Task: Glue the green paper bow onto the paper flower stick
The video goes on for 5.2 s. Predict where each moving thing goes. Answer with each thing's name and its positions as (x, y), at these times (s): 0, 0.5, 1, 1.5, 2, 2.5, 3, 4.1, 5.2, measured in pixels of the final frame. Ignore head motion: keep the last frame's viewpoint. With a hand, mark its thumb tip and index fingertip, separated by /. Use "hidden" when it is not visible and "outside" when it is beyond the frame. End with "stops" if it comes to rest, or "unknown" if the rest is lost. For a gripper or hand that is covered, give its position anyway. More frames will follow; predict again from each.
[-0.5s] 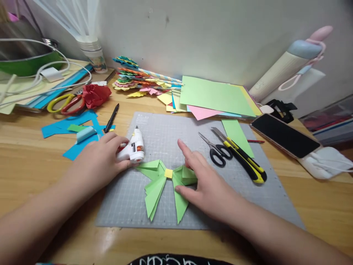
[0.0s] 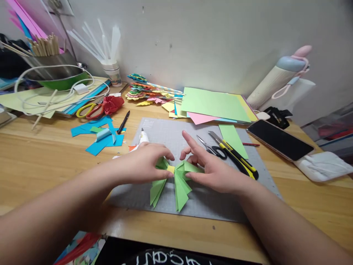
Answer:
green paper bow with yellow center: (171, 179) (182, 164) (192, 188) (184, 174) (178, 164) (178, 164) (178, 163) (174, 155) (171, 155)
left hand: (172, 174)/(172, 164) (172, 162)/(174, 155) (176, 185)/(182, 192) (163, 162)/(174, 163) (177, 168)/(179, 162) (176, 165)/(180, 165) (178, 165)/(181, 165) (172, 156)/(173, 152) (170, 152)/(167, 158)
right hand: (189, 174)/(182, 133) (216, 161)/(208, 114) (196, 178)/(190, 185) (184, 184)/(183, 183) (176, 165)/(179, 180) (177, 162)/(180, 180) (179, 162)/(185, 182) (192, 145)/(194, 142) (205, 139)/(204, 135)

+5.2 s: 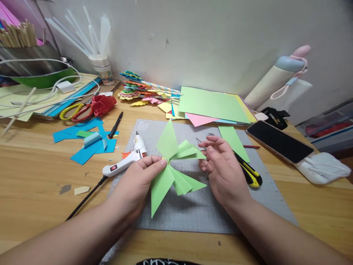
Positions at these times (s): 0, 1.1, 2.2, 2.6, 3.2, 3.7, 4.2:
green paper bow with yellow center: (172, 164) (175, 169) stops
left hand: (170, 161)/(167, 167) (170, 171)/(174, 166) (173, 171)/(175, 168) stops
right hand: (209, 146)/(208, 141) (194, 155)/(191, 154) (187, 158)/(185, 162) (192, 154)/(190, 159) (188, 159)/(187, 163) (191, 156)/(189, 161) (191, 158)/(192, 162)

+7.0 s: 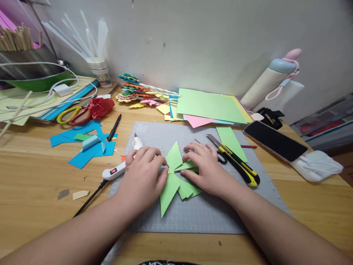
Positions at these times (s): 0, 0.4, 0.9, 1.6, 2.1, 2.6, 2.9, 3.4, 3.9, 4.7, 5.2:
green paper bow with yellow center: (176, 174) (178, 166) (182, 184) (183, 191) (172, 164) (173, 162) (174, 162) (174, 161) (174, 160) (185, 146) (176, 160)
left hand: (165, 168)/(166, 168) (168, 166)/(164, 146) (165, 174)/(173, 180) (165, 183)/(173, 189) (173, 165)/(171, 166) (171, 163)/(166, 169) (169, 160)/(166, 169) (167, 160)/(166, 167) (166, 158)/(166, 169) (170, 161)/(170, 169) (173, 177)/(173, 175)
right hand: (183, 171)/(185, 165) (188, 166)/(192, 165) (200, 184)/(198, 195) (234, 208)/(236, 218) (203, 160)/(193, 146) (188, 171)/(187, 157) (190, 170)/(189, 155) (191, 167)/(191, 153) (190, 165)/(190, 152) (198, 152)/(198, 143) (184, 161)/(184, 155)

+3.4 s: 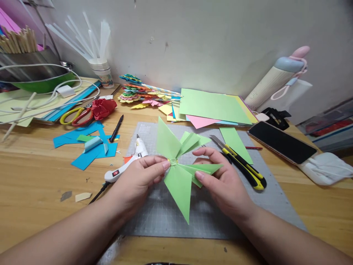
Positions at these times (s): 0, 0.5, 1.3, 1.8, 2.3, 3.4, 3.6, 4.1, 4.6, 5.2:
green paper bow with yellow center: (178, 163) (178, 163) (188, 148) (179, 162) (179, 165) (178, 165) (177, 169) (173, 182) (171, 192) (168, 188)
left hand: (171, 162)/(170, 170) (169, 160)/(169, 171) (174, 164)/(174, 172) (178, 182)/(177, 179) (192, 195)/(174, 191) (171, 166)/(169, 160) (172, 171)/(170, 160) (167, 169)/(163, 159) (160, 163)/(157, 154) (157, 160)/(154, 152)
right hand: (196, 170)/(195, 155) (195, 168)/(195, 154) (202, 154)/(203, 145) (187, 164)/(188, 157) (190, 211)/(191, 209) (187, 167)/(188, 157) (181, 179)/(179, 166) (183, 174)/(185, 167) (180, 195)/(172, 185) (180, 201)/(175, 208)

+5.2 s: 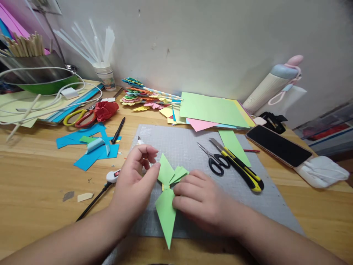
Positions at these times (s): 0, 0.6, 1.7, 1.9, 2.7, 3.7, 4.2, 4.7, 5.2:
green paper bow with yellow center: (169, 188) (184, 180) (186, 196) (187, 196) (187, 195) (188, 201) (189, 201) (187, 198) (188, 159)
left hand: (159, 161)/(156, 154) (179, 178)/(179, 176) (167, 189)/(179, 195) (170, 187)/(180, 188) (171, 185)/(176, 191) (173, 198)/(177, 199) (174, 198)/(179, 196) unknown
right hand: (181, 202)/(175, 209) (195, 168)/(191, 163) (206, 197)/(203, 205) (207, 197)/(204, 206) (211, 196)/(205, 202) (219, 208)/(206, 209) (220, 210)/(208, 215) (216, 204)/(204, 210) (198, 164)/(198, 158)

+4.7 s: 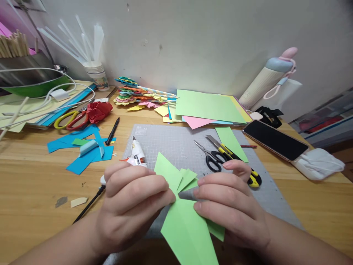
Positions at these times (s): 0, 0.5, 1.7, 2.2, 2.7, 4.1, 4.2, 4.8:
white hot glue gun: (135, 158) (135, 158) (12, 170) (19, 167) stops
green paper bow with yellow center: (181, 200) (183, 158) (179, 157) (183, 153) (169, 145) (184, 161) (185, 161) (182, 165)
right hand: (211, 205)/(199, 211) (194, 163)/(193, 156) (191, 156)/(192, 156) (198, 154)/(195, 153) (199, 154)/(198, 142) (188, 162)/(183, 164) (189, 162)/(185, 163) (185, 168)/(182, 169)

